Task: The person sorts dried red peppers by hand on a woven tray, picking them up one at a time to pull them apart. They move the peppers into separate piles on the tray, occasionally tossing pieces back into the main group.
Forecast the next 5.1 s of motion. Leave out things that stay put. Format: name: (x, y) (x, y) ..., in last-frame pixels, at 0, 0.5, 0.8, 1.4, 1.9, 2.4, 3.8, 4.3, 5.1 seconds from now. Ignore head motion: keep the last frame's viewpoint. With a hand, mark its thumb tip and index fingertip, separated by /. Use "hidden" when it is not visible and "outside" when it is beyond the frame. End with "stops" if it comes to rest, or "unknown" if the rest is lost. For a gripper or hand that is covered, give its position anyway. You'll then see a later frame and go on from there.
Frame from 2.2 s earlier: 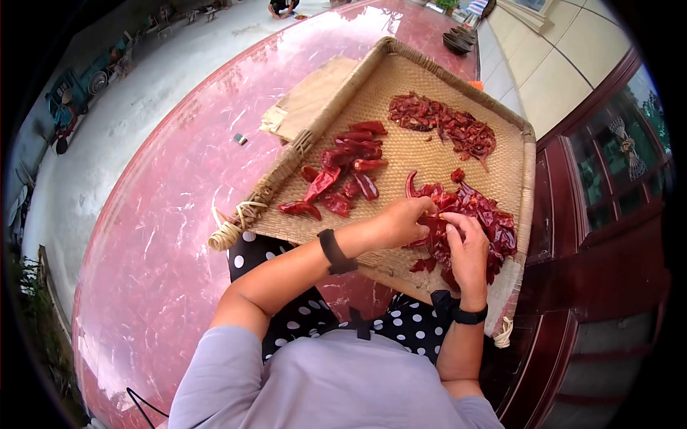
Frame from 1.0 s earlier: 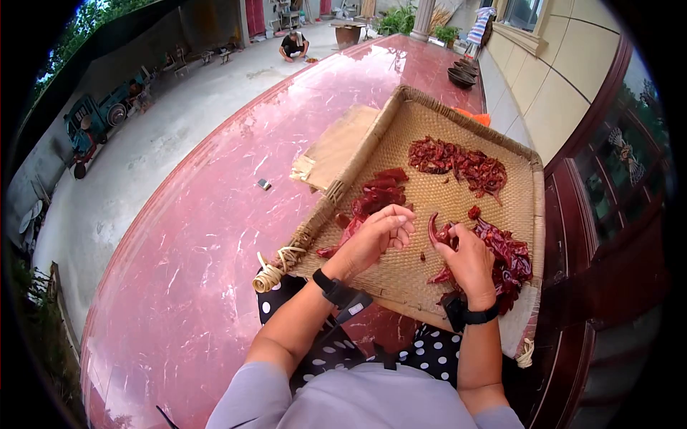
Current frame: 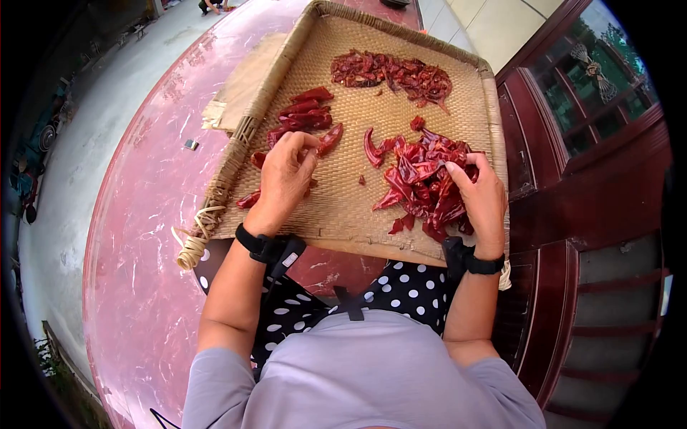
left hand: (315, 153)/(315, 146) (293, 171)/(293, 144) (291, 173)/(294, 144) (292, 173)/(293, 151) (292, 164)/(295, 157) (302, 158)/(300, 135) (310, 174)/(301, 152) (319, 185)/(322, 168) (323, 189)/(326, 169)
right hand: (453, 166)/(467, 161) (471, 155)/(477, 141) (380, 224)/(373, 204) (344, 176)/(336, 157) (375, 138)/(374, 132) (309, 135)/(296, 106) (343, 141)/(340, 137) (339, 117)/(328, 93) (373, 131)/(400, 125)

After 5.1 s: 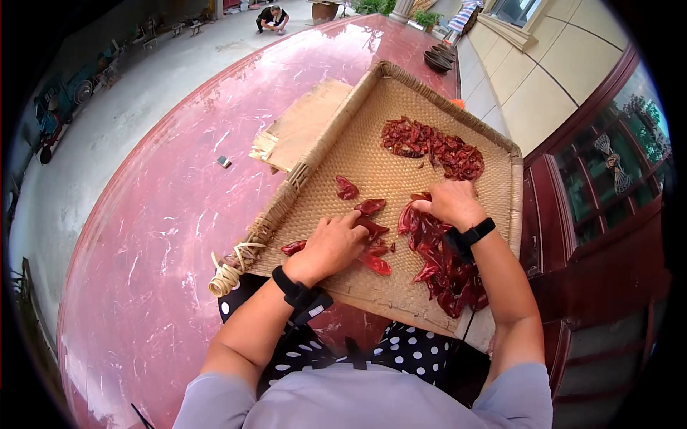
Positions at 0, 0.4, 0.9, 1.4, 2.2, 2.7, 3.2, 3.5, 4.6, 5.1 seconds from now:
pointed bright red pepper: hidden hidden hidden hidden hidden hidden hidden hidden (414, 228) (398, 226)
left hand: (360, 249)/(366, 232) (368, 262)/(367, 239) (357, 253)/(369, 242) (359, 239)/(368, 229) (338, 269)/(344, 235) (328, 256)/(340, 244) (366, 247)/(374, 218) (373, 274)/(375, 245) (402, 214)/(396, 212) (389, 252)/(393, 236)
right hand: (414, 205)/(438, 204) (400, 197)/(402, 179) (389, 199)/(384, 192) (378, 217)/(366, 205) (363, 251)/(359, 218) (370, 248)/(374, 228) (459, 238)/(469, 225) (471, 234)/(473, 222) (430, 297)/(432, 283) (416, 309)/(415, 303)

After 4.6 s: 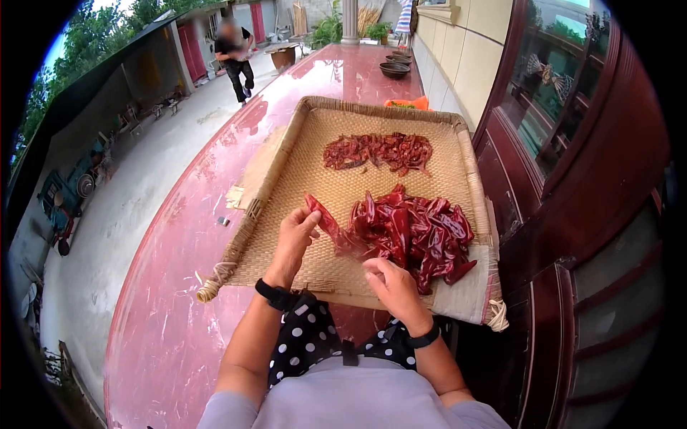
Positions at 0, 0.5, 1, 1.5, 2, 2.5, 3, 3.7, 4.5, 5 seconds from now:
pointed bright red pepper: (322, 218) (307, 220) (307, 220) (307, 220) (307, 220) (307, 220) (307, 220) hidden hidden hidden
dried red pepper: hidden hidden hidden hidden hidden (333, 216) (319, 214) hidden hidden hidden
left hand: (320, 212)/(321, 212) (340, 249)/(340, 235) (311, 221)/(309, 206) (355, 244)/(359, 243) (343, 223)/(350, 211) (325, 224)/(320, 215) (368, 224)/(376, 207) (298, 210)/(302, 191) (353, 226)/(362, 211) (301, 200)/(304, 194)
right hand: (369, 274)/(369, 262) (365, 290)/(363, 285) stops

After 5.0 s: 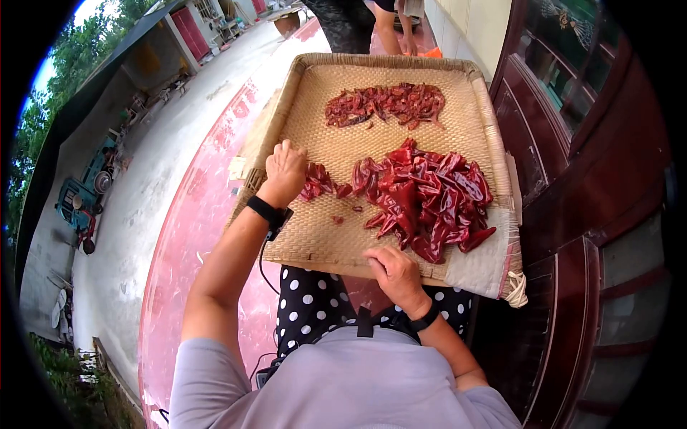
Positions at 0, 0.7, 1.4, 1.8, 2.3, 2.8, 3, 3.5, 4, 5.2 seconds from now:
dark dried red pepper: hidden hidden hidden hidden hidden hidden hidden (342, 217) (333, 204) hidden
left hand: (299, 165)/(301, 158) (358, 179)/(360, 171) (365, 181)/(376, 170) (326, 174)/(325, 171) (365, 215)/(376, 198) (365, 213)/(366, 202) (359, 208)/(363, 197) (344, 227)/(344, 221) (322, 192)/(328, 188) (340, 209)/(342, 200)
right hand: (374, 262)/(368, 255) (373, 261)/(368, 255) (372, 261)/(367, 256) (372, 261)/(368, 255) (372, 261)/(368, 255) (372, 260)/(368, 254) (373, 261)/(368, 255) (347, 223)/(348, 202) (340, 205)/(339, 194) (401, 203)/(415, 190)

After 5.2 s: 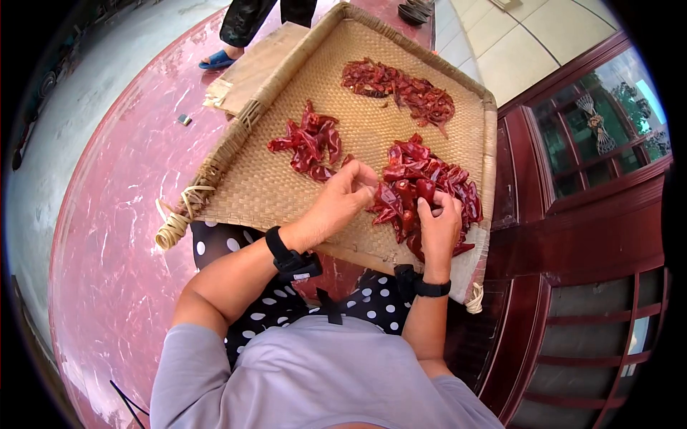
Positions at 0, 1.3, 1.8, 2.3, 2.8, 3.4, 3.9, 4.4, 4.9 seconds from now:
long dried red pepper: (425, 192) (378, 192) (341, 164) hidden hidden hidden hidden hidden hidden
dried red pepper: hidden hidden hidden (376, 184) (348, 162) hidden hidden hidden hidden
short dried red pepper: hidden hidden hidden hidden hidden (394, 224) (376, 207) (350, 170) hidden
dried red pepper: hidden hidden hidden hidden hidden hidden hidden (393, 218) (381, 188)
left hand: (374, 192)/(375, 181) (368, 180)/(366, 163) (337, 164)/(332, 127) (377, 192)/(376, 174) (361, 175)/(346, 147) (342, 147)/(315, 125) (380, 212)/(382, 196) (353, 178)/(357, 161) (386, 209)/(390, 199)
right hand: (420, 201)/(435, 194) (394, 204)/(395, 195) (391, 224)/(383, 197) (399, 193)/(392, 177) (400, 191)/(405, 172) (399, 228)/(407, 214) (384, 223)/(386, 206) (405, 220)/(408, 205) (389, 203)/(390, 194)

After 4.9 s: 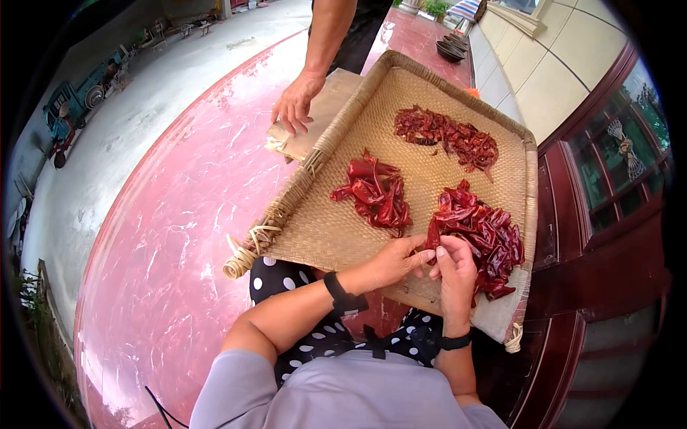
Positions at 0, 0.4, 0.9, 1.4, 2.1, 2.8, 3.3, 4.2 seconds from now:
dried red pepper: (433, 235) (356, 190) hidden hidden hidden hidden hidden hidden
red pepper with yellow end: hidden hidden hidden hidden (453, 259) (456, 259) (456, 245) hidden
left hand: (436, 254)/(439, 246) (379, 194)/(385, 195) (426, 248)/(427, 239) (388, 205)/(367, 173) (428, 246)/(427, 233) (380, 193)/(394, 195) (428, 248)/(429, 233) (388, 198)/(377, 181)
right hand: (439, 249)/(440, 240) (440, 257)/(448, 240) (433, 252)/(439, 239) (458, 238)/(472, 215) (464, 239)/(467, 226) (475, 244)/(480, 233) (460, 254)/(463, 241) (436, 243)/(437, 235)

